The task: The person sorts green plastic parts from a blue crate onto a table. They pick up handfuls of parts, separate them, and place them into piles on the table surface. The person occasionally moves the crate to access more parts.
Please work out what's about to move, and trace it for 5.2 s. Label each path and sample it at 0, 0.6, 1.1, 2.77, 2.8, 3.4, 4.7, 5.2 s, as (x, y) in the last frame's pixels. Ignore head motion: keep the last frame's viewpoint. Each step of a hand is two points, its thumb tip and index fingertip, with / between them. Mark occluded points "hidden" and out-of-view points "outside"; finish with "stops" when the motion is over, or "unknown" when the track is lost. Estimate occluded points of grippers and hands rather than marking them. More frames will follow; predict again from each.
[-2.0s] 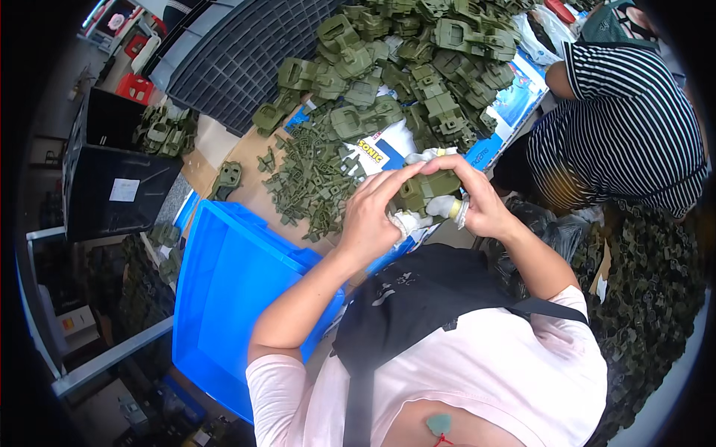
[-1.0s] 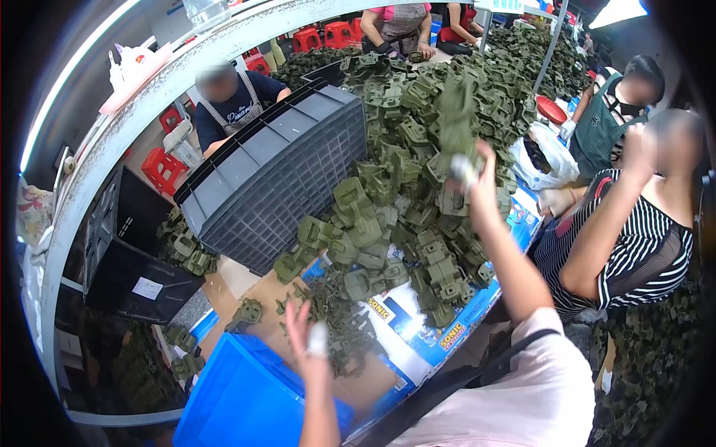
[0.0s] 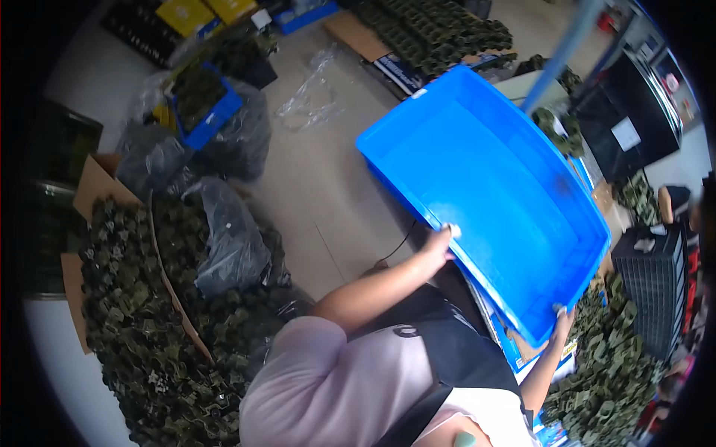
empty blue plastic crate: (483, 196) (322, 134) (315, 104) (382, 73) (383, 76) (403, 106) stops
blue crate of green parts: (204, 103) (204, 103) (204, 103) (204, 103) (204, 103) (204, 103) (213, 136) (203, 141)
left hand: (459, 230)/(453, 223) (274, 186)/(276, 182) (260, 124)/(261, 124) (389, 90)/(397, 93) (390, 89)/(399, 93) (339, 127)/(337, 125) (177, 171)/(179, 174) (196, 147)/(197, 150)
right hand: (559, 306)/(566, 296) (396, 185)/(419, 157) (351, 130)/(376, 131) (381, 140)/(386, 140) (382, 148)/(387, 147) (419, 128)/(427, 123) (238, 121)/(245, 112) (234, 120)/(243, 108)

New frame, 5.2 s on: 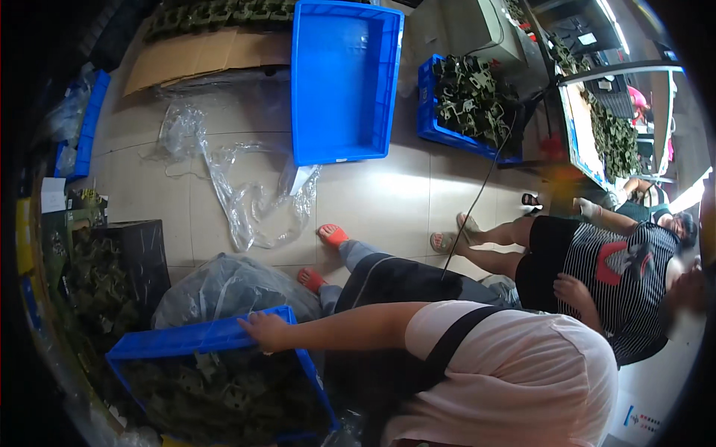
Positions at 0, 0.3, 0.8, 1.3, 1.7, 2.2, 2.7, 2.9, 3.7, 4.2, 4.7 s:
blue crate of green parts: (224, 386) (229, 382) (167, 352) (293, 24) (469, 42) (516, 92) (536, 106) (539, 103) (541, 114) (535, 102) (501, 86)
left hand: (250, 405)/(250, 402) (216, 406)/(216, 402) (103, 387)/(101, 376) outside outside (497, 11)/(497, 13) (513, 27)/(511, 27) (520, 27)/(521, 29) outside (477, 29)/(464, 45) (468, 29)/(459, 36)
right hand: (266, 346)/(239, 323) (254, 337)/(224, 324) (279, 286)/(228, 257) (467, 131)/(473, 78) (515, 179)/(528, 165) (521, 191)/(528, 197) (504, 180)/(517, 192) (490, 180)/(502, 191) (530, 171)/(536, 184) (536, 156)/(524, 163) unknown

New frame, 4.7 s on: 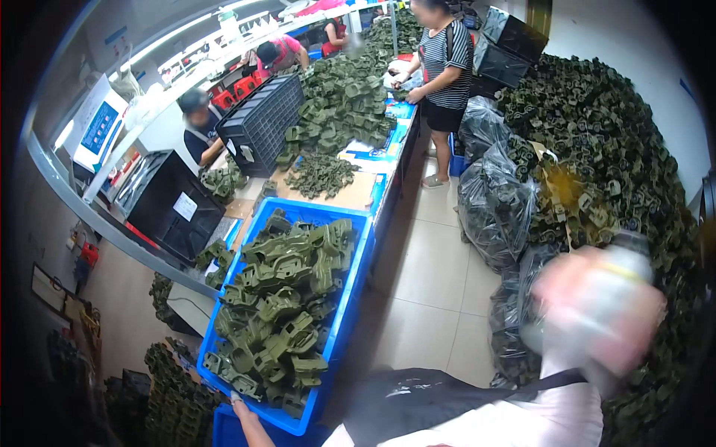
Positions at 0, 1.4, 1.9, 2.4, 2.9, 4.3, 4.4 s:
left hand: (230, 382)/(237, 377) (329, 329)/(328, 330) (335, 328)/(339, 354) (284, 258)/(253, 266) (294, 266)/(273, 276) (244, 345)/(234, 350) (260, 297)/(243, 303)
right hand: (569, 356)/(554, 347) (367, 192)/(364, 176) (368, 180)/(364, 169) (297, 226)/(272, 221) (294, 250)/(261, 244) (290, 234)/(271, 222) (289, 228)/(268, 215)

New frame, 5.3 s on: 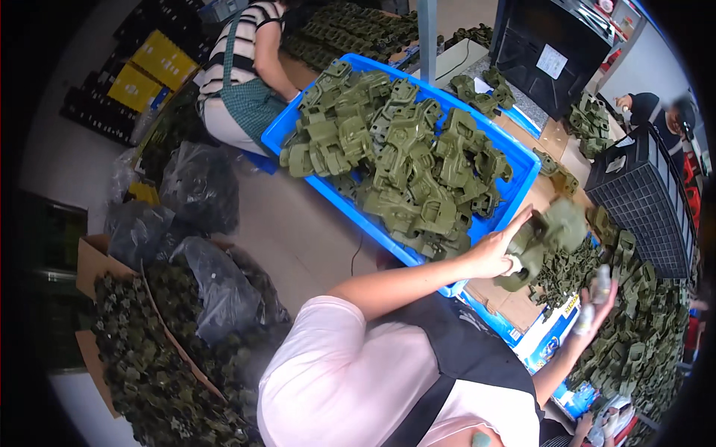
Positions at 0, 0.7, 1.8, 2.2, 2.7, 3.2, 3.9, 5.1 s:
green plastic vehicle half shell: (543, 240) (542, 299) (534, 267) (534, 267) (534, 267) (534, 267) (534, 267) (561, 287)
green plastic vehicle half shell: hidden (494, 203) (537, 292) (535, 294) (546, 257) (529, 294) (517, 294) (562, 259)
small green plastic piece: hidden hidden hidden hidden (562, 299) (536, 320) (517, 318) hidden
left hand: (504, 262)/(527, 204) (496, 260)/(492, 203) (546, 299)/(550, 283) (538, 308)/(547, 291) (556, 246)/(553, 252) (544, 278)/(536, 291) (531, 278)/(526, 287) (555, 262)/(556, 240)
right hand: (590, 301)/(615, 279) (526, 328)/(558, 306) (558, 324)/(564, 304) (551, 319)/(555, 301) (564, 303)/(571, 302) (540, 342)/(541, 328) (517, 334)/(520, 315) (556, 313)/(562, 290)

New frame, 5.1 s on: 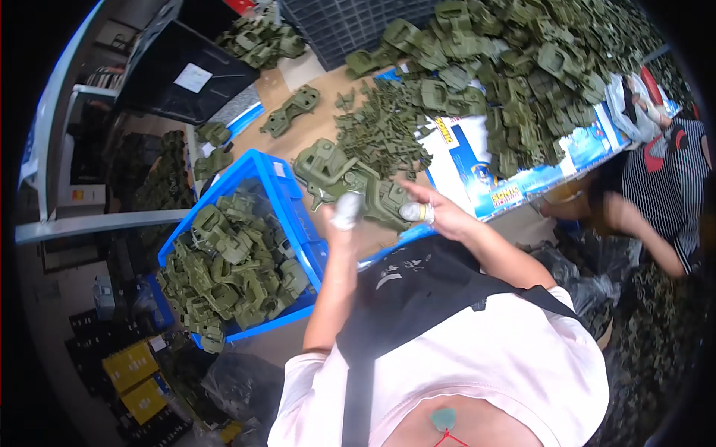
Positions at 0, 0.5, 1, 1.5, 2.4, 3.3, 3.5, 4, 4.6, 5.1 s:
green plastic vehicle half shell: (375, 196) (417, 243) (413, 224) (400, 230) (426, 205) hidden hidden hidden hidden hidden
green plastic vehicle half shell: (345, 181) (419, 253) (411, 239) (397, 240) (408, 212) hidden hidden hidden hidden hidden
green plastic vehicle half shell: hidden hidden hidden hidden hidden hidden hidden hidden (214, 254) (342, 194)
left hand: (340, 196)/(324, 178) (399, 252)/(421, 215) (383, 257)/(376, 203) (388, 261)/(388, 217) (385, 234)/(366, 176) (296, 229)/(260, 215) (250, 262)/(224, 254) (209, 276)/(181, 271) (237, 284)/(200, 262) (328, 220)/(342, 204)
right hand: (403, 214)/(392, 181) (450, 241)/(428, 217) (461, 238)/(448, 208) (409, 251)/(377, 204) (450, 216)/(438, 171) (588, 12)/(583, 9) (532, 95)/(521, 85) (477, 201)/(468, 186) (446, 233)/(436, 215) (385, 213)/(375, 180)

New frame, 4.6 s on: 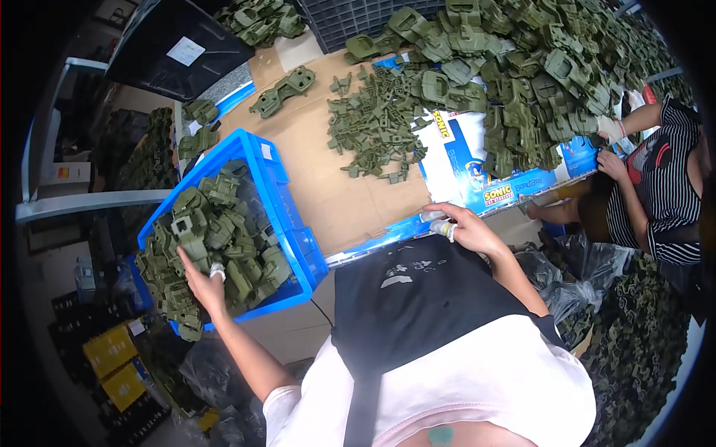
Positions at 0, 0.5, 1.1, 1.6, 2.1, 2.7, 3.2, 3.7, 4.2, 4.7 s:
green plastic vehicle half shell: (192, 240) (330, 181) (334, 216) (321, 209) (367, 222) (375, 235) (338, 209) (382, 216) (386, 222) (381, 227)
small green plastic piece: hidden hidden hidden (421, 154) (401, 194) (407, 211) hidden hidden hidden hidden
small green plastic piece: hidden hidden hidden hidden hidden hidden (400, 165) (399, 237) (400, 241) (393, 248)
left hand: (215, 273)/(178, 249) (314, 208)/(329, 193) (349, 242)/(308, 207) (299, 198)/(328, 192) (375, 217)/(378, 189) (390, 241)/(393, 209) (324, 196)/(341, 190) (375, 191)/(391, 200) (384, 197)/(398, 201) (379, 209)/(381, 205)
right hand: (436, 228)/(426, 209) (375, 204)/(366, 169) (386, 229)/(371, 184) (434, 162)/(429, 154) (430, 207)/(409, 190) (426, 217)/(406, 204) (406, 171)/(411, 161) (424, 245)/(404, 239) (422, 251)/(405, 247) (413, 259)/(397, 257)

